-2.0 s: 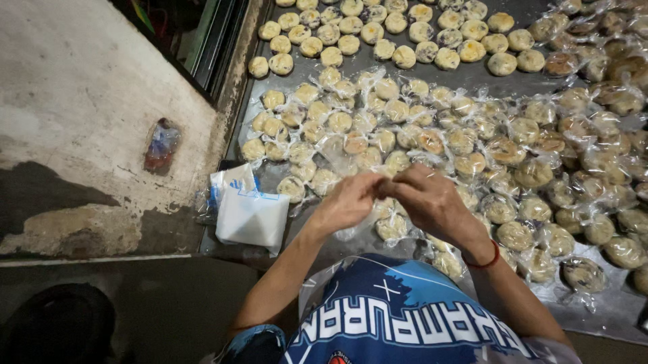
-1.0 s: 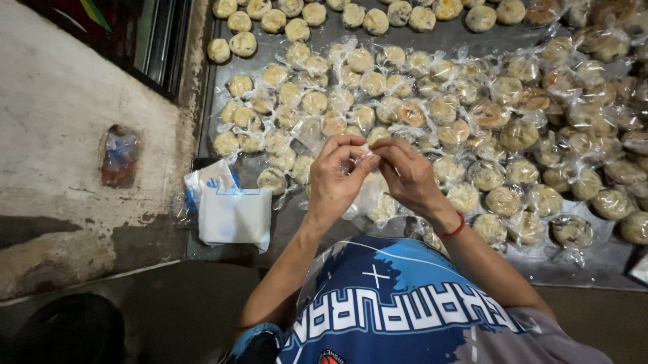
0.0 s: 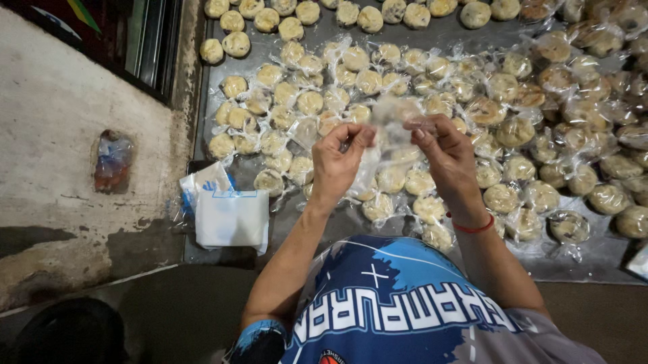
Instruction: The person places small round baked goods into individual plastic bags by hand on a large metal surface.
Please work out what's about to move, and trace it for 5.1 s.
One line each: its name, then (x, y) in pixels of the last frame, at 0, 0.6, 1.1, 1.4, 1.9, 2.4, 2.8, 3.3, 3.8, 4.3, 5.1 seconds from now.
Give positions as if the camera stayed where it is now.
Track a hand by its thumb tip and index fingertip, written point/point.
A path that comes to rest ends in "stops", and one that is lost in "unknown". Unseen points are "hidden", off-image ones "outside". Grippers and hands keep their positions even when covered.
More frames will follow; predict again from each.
round pale pastry: (475, 14) (475, 14) (464, 13) (452, 14) (360, 115) (350, 150) (354, 139) (363, 167) (371, 193) (367, 192) (486, 91)
clear plastic bag: (390, 142) (366, 162) (334, 127) (335, 121) (359, 137) (361, 152) (372, 146) (368, 170) (380, 181) (373, 184) (484, 92)
left hand: (370, 131)/(371, 131) (344, 137)/(346, 137) (331, 133)/(336, 115) (336, 128)/(333, 108) (366, 147)/(355, 100) (364, 165)/(361, 121) (358, 167)/(359, 157) (362, 163)/(368, 167) (372, 173)/(370, 164) (367, 172)/(370, 169) (360, 163)/(361, 143)
right hand: (418, 136)/(410, 128) (395, 134)/(393, 134) (448, 36)/outside (439, 28)/(454, 7) (370, 142)/(372, 102) (384, 177)/(383, 168) (410, 168)/(404, 167) (376, 187)/(368, 182) (384, 164)/(378, 166) (369, 174)/(369, 166) (419, 144)/(411, 141)

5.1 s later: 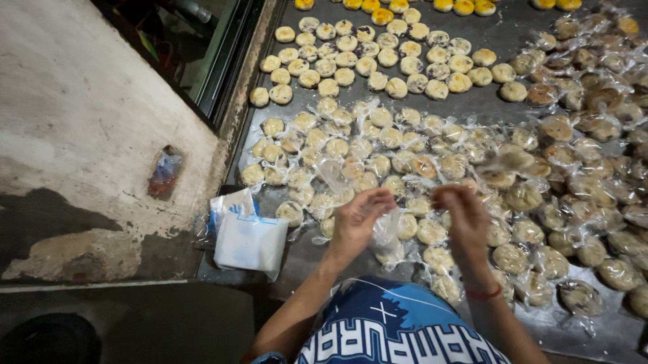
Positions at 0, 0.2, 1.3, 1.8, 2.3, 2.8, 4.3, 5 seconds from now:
round pale pastry: (436, 89) (436, 89) (436, 89) (445, 81) (442, 97) (392, 181) (385, 241) (386, 233)
clear plastic bag: (386, 226) (396, 225) (374, 201) (369, 178) (368, 176) (383, 187) (383, 241) (383, 219)
left hand: (386, 208)/(389, 190) (395, 210)/(403, 199) (371, 192)/(364, 182) (351, 178)/(364, 166) (372, 180)/(364, 163) (390, 199)/(384, 154) (377, 233)/(378, 240) (383, 212)/(373, 214)
right hand: (444, 198)/(436, 194) (401, 228)/(396, 215) (419, 162)/(417, 158) (436, 96)/(435, 77) (438, 101)/(443, 85) (394, 201)/(398, 171) (388, 226)/(379, 223) (384, 223)/(381, 216)

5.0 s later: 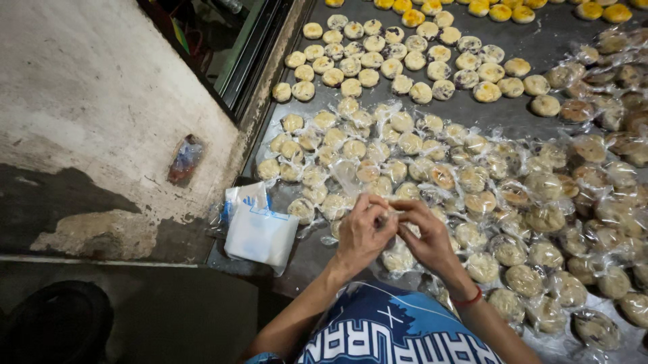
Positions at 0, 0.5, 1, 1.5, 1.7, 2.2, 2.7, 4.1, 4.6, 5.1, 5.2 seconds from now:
round pale pastry: (420, 92) (420, 92) (420, 92) (420, 92) (420, 92) (420, 92) (427, 84) (391, 193) (418, 241) (403, 235) (400, 234)
clear plastic bag: hidden hidden (386, 228) (401, 219) (405, 222) (397, 235) (379, 203) (388, 197) (407, 239) (379, 250) (381, 253)
left hand: (393, 215)/(383, 217) (393, 213)/(392, 217) (385, 210)/(385, 182) (388, 204)/(391, 198) (393, 209)/(393, 209) (391, 208)/(394, 216) (363, 201)/(373, 189) (387, 205)/(385, 169) (384, 219)/(388, 213) (377, 231)/(378, 244) (381, 244)/(381, 253)
right hand: (393, 227)/(391, 219) (408, 221)/(410, 218) (476, 195)/(469, 192) (425, 214)/(418, 217) (425, 209)/(426, 208) (422, 214)/(425, 213) (413, 104)/(422, 88) (405, 221)/(400, 215) (437, 221)/(427, 212) (393, 243)/(377, 245) (387, 242)/(380, 242)

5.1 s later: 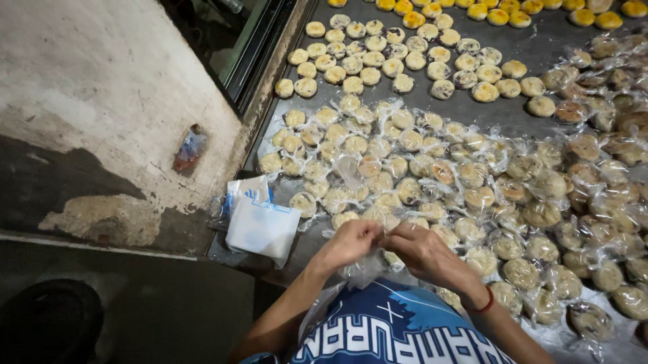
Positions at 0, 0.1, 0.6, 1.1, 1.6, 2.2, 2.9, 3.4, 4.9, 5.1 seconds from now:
round pale pastry: (403, 229) (400, 228) (391, 224) (390, 216) (516, 176) hidden hidden hidden hidden hidden
round pale pastry: (541, 106) (541, 106) (541, 106) (541, 106) (541, 106) (541, 106) (546, 97) (511, 117) (426, 183) (417, 233)
clear plastic bag: (380, 246) (382, 248) (390, 219) (391, 217) (514, 178) hidden hidden hidden hidden hidden
clear plastic bag: hidden hidden hidden hidden (396, 225) (408, 236) (396, 215) (407, 220) (429, 198) (418, 229)
left hand: (378, 227)/(379, 240) (382, 240)/(382, 248) (389, 214)/(385, 211) (384, 202)/(386, 205) (400, 195)/(399, 179) (418, 198)/(417, 198) (389, 174)/(406, 169) (399, 182)/(408, 178) (408, 214)/(412, 207) (405, 204)/(403, 199)
right hand: (394, 239)/(378, 241) (388, 237)/(381, 237) (398, 219)/(393, 218) (409, 218)/(407, 214) (442, 206)/(443, 193) (432, 207)/(448, 192) (523, 98)/(542, 87) (503, 110)/(508, 115) (455, 226)/(449, 222) (447, 220)/(442, 215)

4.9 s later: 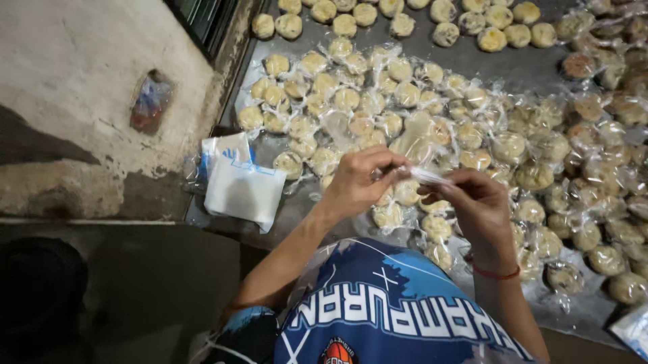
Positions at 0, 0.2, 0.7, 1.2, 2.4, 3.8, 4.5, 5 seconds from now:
round pale pastry: (417, 142) (405, 194) (411, 199) hidden (492, 198) stops
round pale pastry: (543, 34) (543, 34) (543, 34) (543, 34) (543, 34) (539, 36) (445, 106) (421, 160)
clear plastic bag: (418, 157) (404, 188) (403, 190) (397, 187) (492, 198) stops
clear plastic bag: hidden hidden hidden hidden (402, 187) (393, 146) (408, 143) (410, 164)
left hand: (399, 176)/(403, 168) (396, 165)/(394, 159) (401, 197)/(396, 195) (402, 180)/(401, 179) (407, 172)/(405, 152) (378, 127)/(392, 119) (408, 147)/(412, 115) (393, 168)/(417, 120)
right hand: (447, 189)/(441, 184) (438, 182)/(434, 177) (410, 183)/(403, 178) (403, 184)/(402, 178) (416, 190)/(409, 184) (521, 37)/(534, 15) (446, 130)/(457, 87) (419, 182)/(430, 152)

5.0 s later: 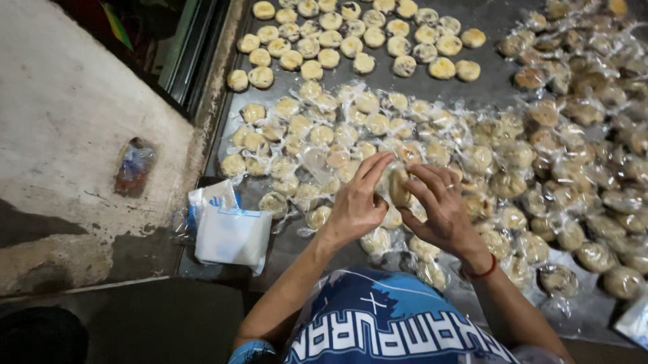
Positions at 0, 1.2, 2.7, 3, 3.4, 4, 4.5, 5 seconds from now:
round pale pastry: (400, 188) (394, 158) hidden (406, 204) hidden hidden hidden hidden
clear plastic bag: (391, 192) (394, 170) (398, 195) (406, 202) hidden hidden hidden hidden
clear plastic bag: hidden hidden hidden hidden (400, 177) (404, 170) (371, 155) (365, 187)
left hand: (376, 197)/(391, 152) (381, 165)/(383, 179) (394, 190)/(393, 187) (389, 196)/(388, 183) (389, 182)/(397, 143) (391, 174)/(392, 172) (362, 146)/(358, 140) (357, 176)/(366, 167)
right hand: (403, 208)/(407, 180) (407, 191)/(409, 187) (406, 196)/(404, 194) (435, 190)/(432, 196) (407, 188)/(400, 183) (420, 165)/(435, 156) (413, 137)/(416, 131) (458, 76)/(459, 58)

